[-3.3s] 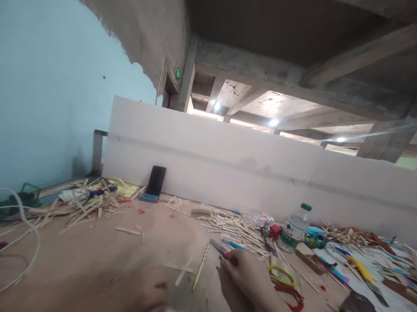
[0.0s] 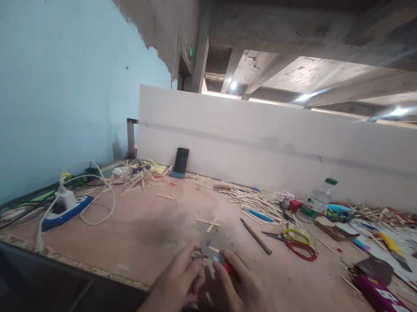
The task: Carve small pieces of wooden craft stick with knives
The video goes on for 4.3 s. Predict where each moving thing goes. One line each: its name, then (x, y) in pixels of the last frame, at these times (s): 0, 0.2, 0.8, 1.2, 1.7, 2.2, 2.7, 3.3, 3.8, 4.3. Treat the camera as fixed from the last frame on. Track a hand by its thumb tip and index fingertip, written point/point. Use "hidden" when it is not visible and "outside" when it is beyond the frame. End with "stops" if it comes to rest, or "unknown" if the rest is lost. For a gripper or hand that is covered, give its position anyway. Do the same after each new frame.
red utility knife: (225, 264) (226, 265) (231, 258) (227, 261) (228, 265) (228, 265) (228, 264) (230, 264) (233, 265) (229, 268)
yellow-green pencil: (197, 260) (197, 260) (200, 260) (196, 271) (199, 270) (202, 267) stops
left hand: (207, 253)/(206, 262) (210, 253)/(207, 262) (211, 249)/(206, 259) (206, 249)/(206, 264) (204, 252)/(202, 270) (206, 252)/(203, 277) (207, 253)/(204, 272) (208, 253)/(208, 272) (207, 254)/(208, 268) (208, 256)/(206, 271)
right hand: (214, 264)/(217, 256) (213, 266)/(216, 259) (219, 261)/(224, 254) (219, 263)/(222, 257) (219, 263)/(219, 260) (217, 263)/(221, 259) (218, 262)/(221, 257) (221, 261)/(225, 257) (223, 263)/(226, 260) (216, 265)/(219, 260)

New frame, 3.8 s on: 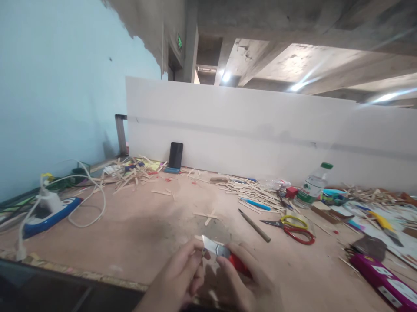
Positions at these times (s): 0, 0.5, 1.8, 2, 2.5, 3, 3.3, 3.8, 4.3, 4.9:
red utility knife: (230, 257) (227, 260) (226, 256) (227, 257) (228, 255) (236, 252) (238, 251) (228, 257) stops
left hand: (202, 248)/(205, 262) (203, 250)/(204, 265) (204, 248)/(202, 267) (205, 248)/(202, 267) (205, 247)/(205, 268) (208, 249)/(206, 269) (207, 246)/(207, 263) (215, 249)/(205, 258) (213, 249)/(207, 258) (214, 252)/(211, 262)
right hand: (219, 256)/(223, 252) (213, 259)/(217, 253) (214, 257)/(219, 252) (214, 256)/(219, 251) (216, 256)/(221, 250) (223, 252)/(227, 247) (227, 250)/(230, 247) (218, 259)/(220, 253) (218, 258)/(222, 254) (218, 253)/(223, 251)

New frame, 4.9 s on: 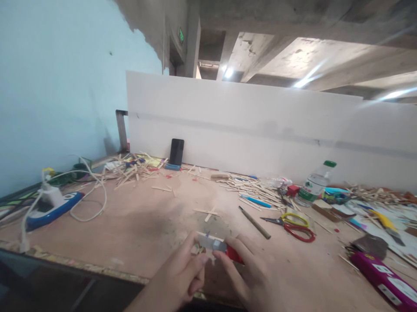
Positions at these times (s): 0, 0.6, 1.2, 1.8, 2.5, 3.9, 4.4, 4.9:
red utility knife: (228, 250) (234, 244) (228, 254) stops
yellow-green pencil: (199, 253) (203, 255) (200, 255) (201, 255) (198, 262) (202, 255) stops
left hand: (214, 248)/(210, 257) (214, 251)/(209, 254) (216, 249)/(209, 251) (209, 248)/(204, 259) (216, 252)/(210, 257) (211, 246)/(205, 270) stops

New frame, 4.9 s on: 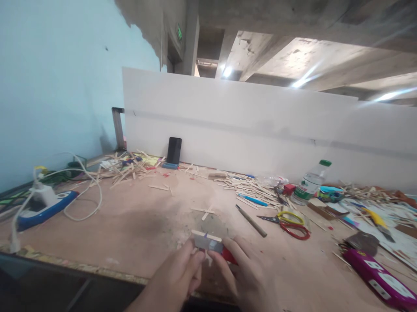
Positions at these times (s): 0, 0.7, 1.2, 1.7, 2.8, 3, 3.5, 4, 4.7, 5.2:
red utility knife: (224, 251) (226, 250) (237, 246) (225, 254) (236, 250) (233, 252) (225, 256) (225, 255) (233, 247) (227, 253)
left hand: (209, 243)/(200, 270) (209, 245)/(201, 272) (209, 250)/(205, 271) (208, 252)/(202, 272) (211, 252)/(207, 266) (209, 250)/(205, 265) unknown
right hand: (211, 250)/(219, 247) (215, 245)/(222, 241) (225, 244)/(229, 243) (213, 253)/(217, 250) (223, 246)/(229, 242) (219, 253)/(224, 247) (212, 256)/(219, 253) (212, 252)/(219, 250) (220, 244)/(227, 241) (215, 252)/(221, 249)

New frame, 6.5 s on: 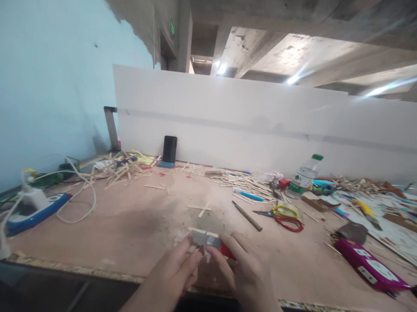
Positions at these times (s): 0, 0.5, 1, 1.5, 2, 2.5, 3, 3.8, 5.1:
right hand: (212, 243)/(218, 241) (215, 249)/(219, 245) (208, 250)/(215, 250) stops

